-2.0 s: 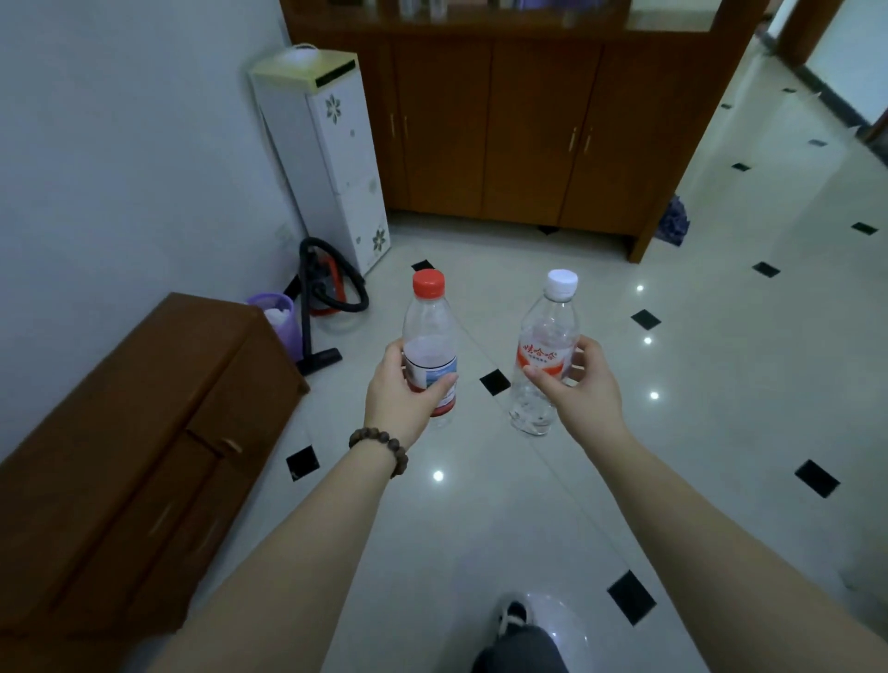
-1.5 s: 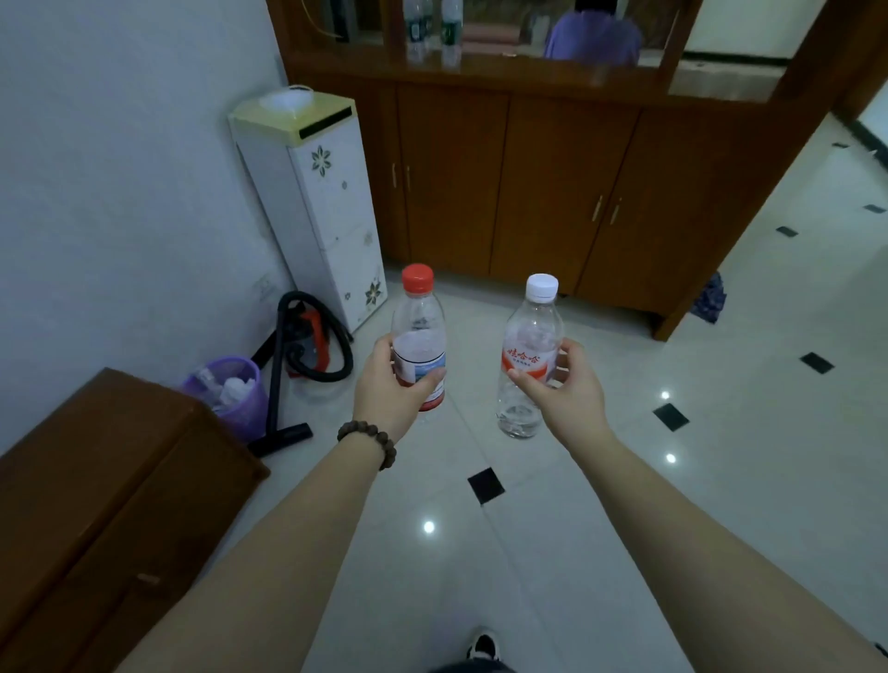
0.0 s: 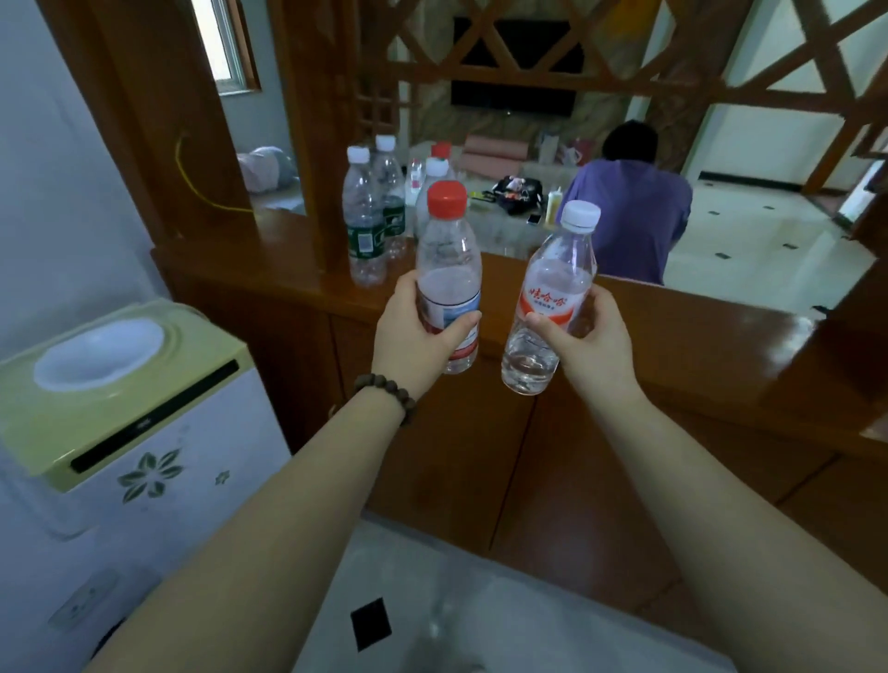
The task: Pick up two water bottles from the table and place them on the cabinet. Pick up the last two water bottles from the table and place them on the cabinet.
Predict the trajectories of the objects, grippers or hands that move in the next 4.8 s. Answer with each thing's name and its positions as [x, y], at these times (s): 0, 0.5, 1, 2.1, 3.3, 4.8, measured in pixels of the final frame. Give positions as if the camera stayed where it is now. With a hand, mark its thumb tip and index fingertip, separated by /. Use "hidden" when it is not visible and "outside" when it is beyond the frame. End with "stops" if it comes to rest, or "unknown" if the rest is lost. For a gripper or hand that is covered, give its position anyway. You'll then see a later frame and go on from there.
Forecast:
red-capped water bottle: [450, 280] [512, 201] [516, 212] [515, 212] hidden hidden
white-capped bottle with red label: [549, 300] [560, 209] [559, 211] [559, 217] hidden hidden
left hand: [480, 313]/[442, 273] [530, 222]/[505, 204] [532, 235]/[502, 217] [531, 271]/[510, 242] outside unknown
right hand: [529, 313]/[568, 278] [545, 221]/[572, 203] [546, 223]/[570, 209] [586, 274]/[602, 262] unknown

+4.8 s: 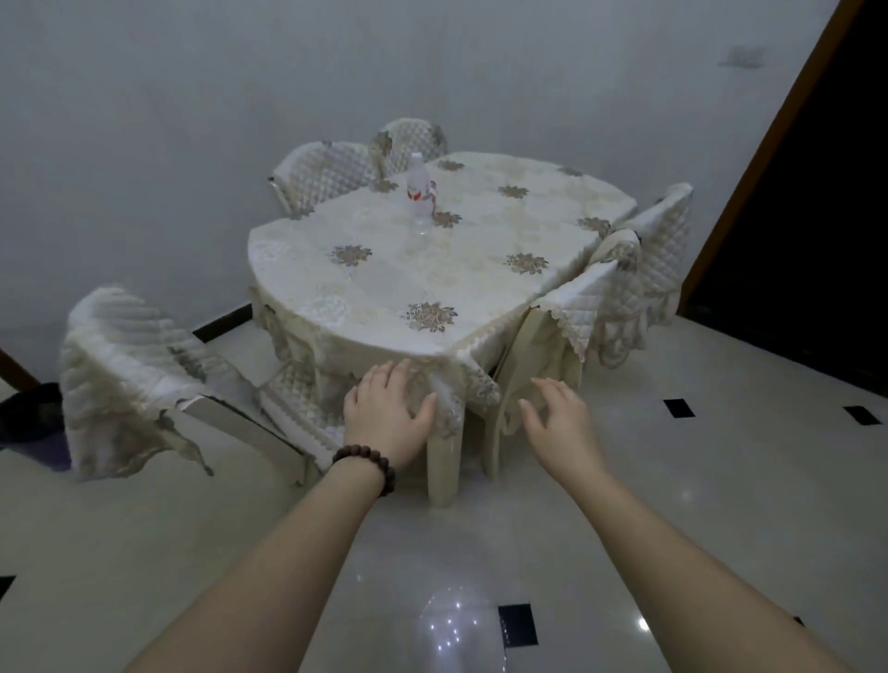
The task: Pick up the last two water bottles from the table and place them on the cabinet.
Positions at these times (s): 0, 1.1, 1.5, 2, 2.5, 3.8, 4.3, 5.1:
red-capped water bottle: hidden hidden [414, 183] [414, 183] [422, 184] [423, 161] [499, 193] outside
white-capped bottle with red label: [419, 194] [419, 194] [419, 194] [422, 184] [459, 167] [477, 170] [547, 199] outside
left hand: [430, 390]/[402, 356] [363, 212]/[349, 204] [354, 203]/[343, 195] [369, 203]/[360, 196] [431, 182]/[413, 192] [429, 175]/[420, 167] [499, 210]/[495, 195] outside
right hand: [522, 403]/[533, 384] [411, 209]/[428, 202] [402, 195]/[438, 186] [409, 190]/[424, 185] [447, 170]/[462, 164] [460, 171]/[480, 169] [525, 198]/[550, 197] outside

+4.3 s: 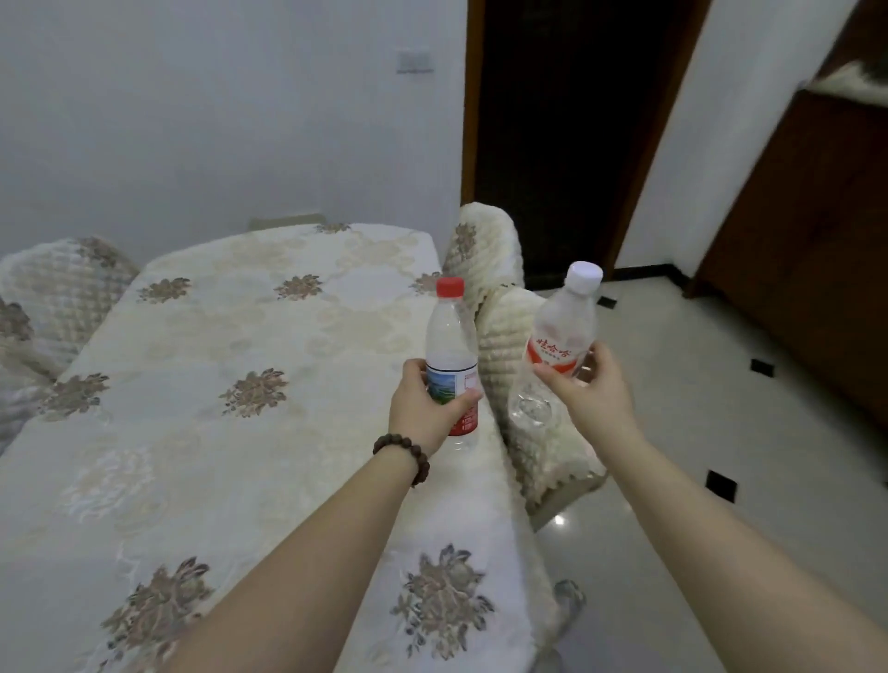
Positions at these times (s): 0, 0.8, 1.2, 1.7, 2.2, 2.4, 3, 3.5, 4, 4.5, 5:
red-capped water bottle: [452, 364] outside outside hidden hidden hidden hidden hidden hidden hidden hidden
white-capped bottle with red label: [556, 347] outside hidden hidden hidden hidden hidden hidden hidden hidden hidden
left hand: [480, 392]/[439, 367] outside outside unknown
right hand: [535, 366]/[562, 342] outside unknown

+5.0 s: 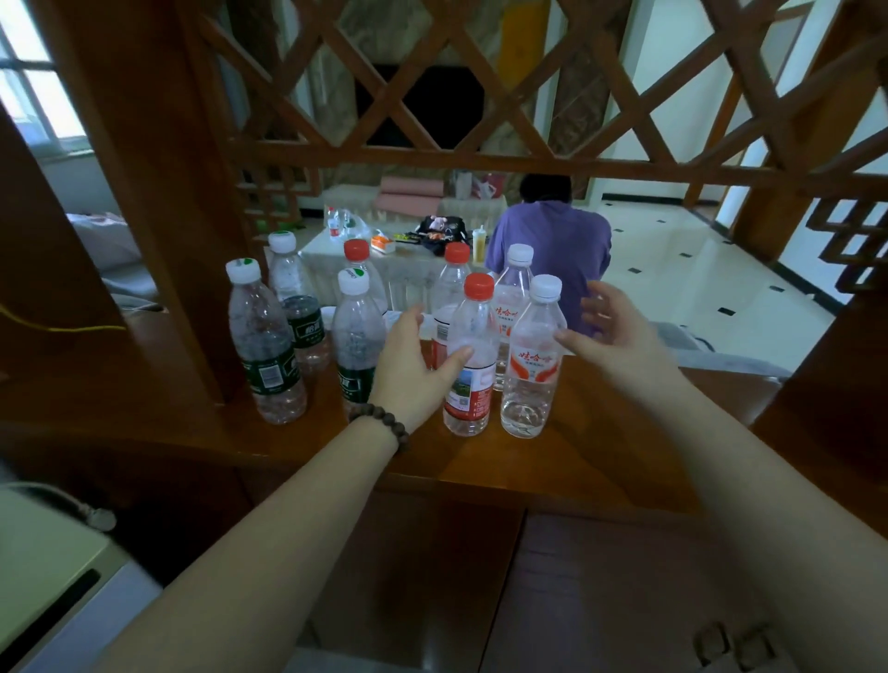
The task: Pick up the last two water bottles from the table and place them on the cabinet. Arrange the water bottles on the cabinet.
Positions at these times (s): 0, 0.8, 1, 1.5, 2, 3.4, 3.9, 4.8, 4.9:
green-label water bottle: [265, 343] [265, 343] [265, 343] [265, 343] [265, 343] [239, 318] [249, 329] [259, 346] [259, 346]
green-label water bottle: [298, 305] [298, 305] [298, 305] [279, 277] [279, 271] [268, 258] stops
green-label water bottle: [358, 344] [358, 344] [358, 344] [358, 344] [358, 344] [296, 320] [289, 323] [298, 319] [298, 319]
red-capped water bottle: [369, 284] [369, 284] [369, 284] [355, 309] [321, 296] [296, 246] stops
left hand: [468, 345]/[422, 299] [256, 202]/[262, 191] [279, 222]/[293, 208] [287, 249]/[291, 239] [281, 246]/[287, 221] [238, 261]/[251, 239] [233, 263]/[252, 240] [293, 237]/[302, 204] [341, 232]/[350, 204]
right hand: [553, 330]/[585, 280] [343, 230]/[338, 207] [338, 243]/[331, 216] [335, 259]/[335, 246] [298, 251]/[303, 231] [287, 261]/[286, 243] [266, 268]/[265, 241] [363, 227]/[360, 206] [400, 226]/[397, 213]

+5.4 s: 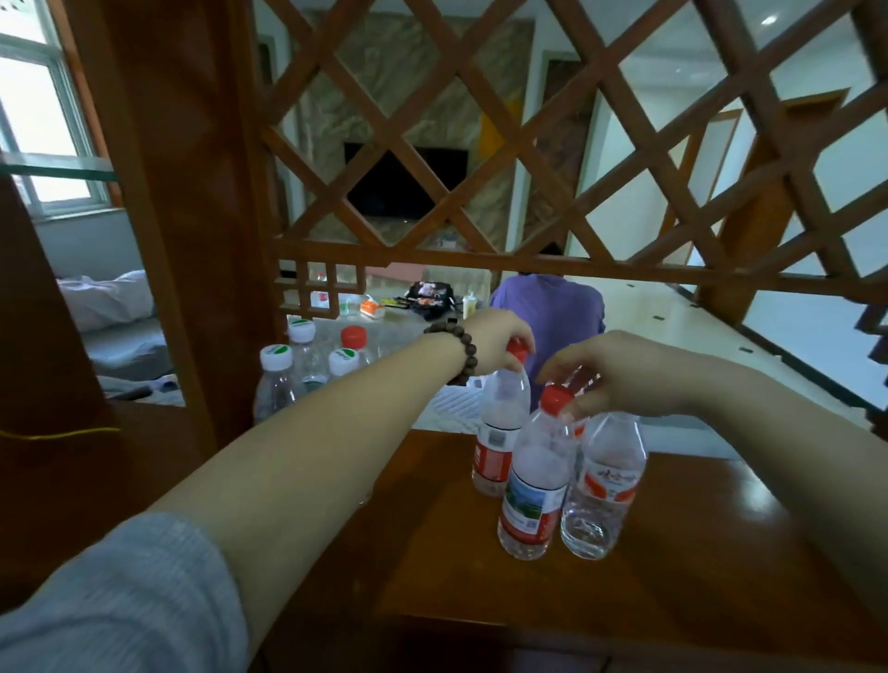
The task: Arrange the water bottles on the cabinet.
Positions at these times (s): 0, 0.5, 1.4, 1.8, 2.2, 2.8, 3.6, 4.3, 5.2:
red-capped water bottle: [501, 420] [401, 410] [401, 397] [403, 397] [426, 381] stops
white-capped bottle with red label: [555, 378] [555, 378] [555, 378] [555, 378] [555, 378] [587, 449] [498, 448] [452, 442] [488, 453]
red-capped water bottle: [538, 475] [499, 426] [449, 405] stops
white-capped bottle with red label: [605, 479] [605, 479] [605, 479] [605, 479] [605, 479] [610, 469] [407, 432] [396, 439] [406, 450]
left hand: [520, 365]/[528, 349] [419, 349]/[427, 332] [410, 346]/[419, 318] [415, 354]/[426, 316] [540, 348]/[542, 317] [621, 419]/[613, 383] [416, 386]/[412, 352] [412, 385]/[411, 350] [402, 398]/[396, 338]
right hand: [552, 419]/[532, 385] [499, 368]/[486, 348] [443, 359]/[438, 331] [485, 340]/[480, 312] [574, 356]/[560, 335] [579, 369]/[562, 353] [475, 384]/[486, 362] [429, 380]/[467, 363] [445, 396]/[460, 341]

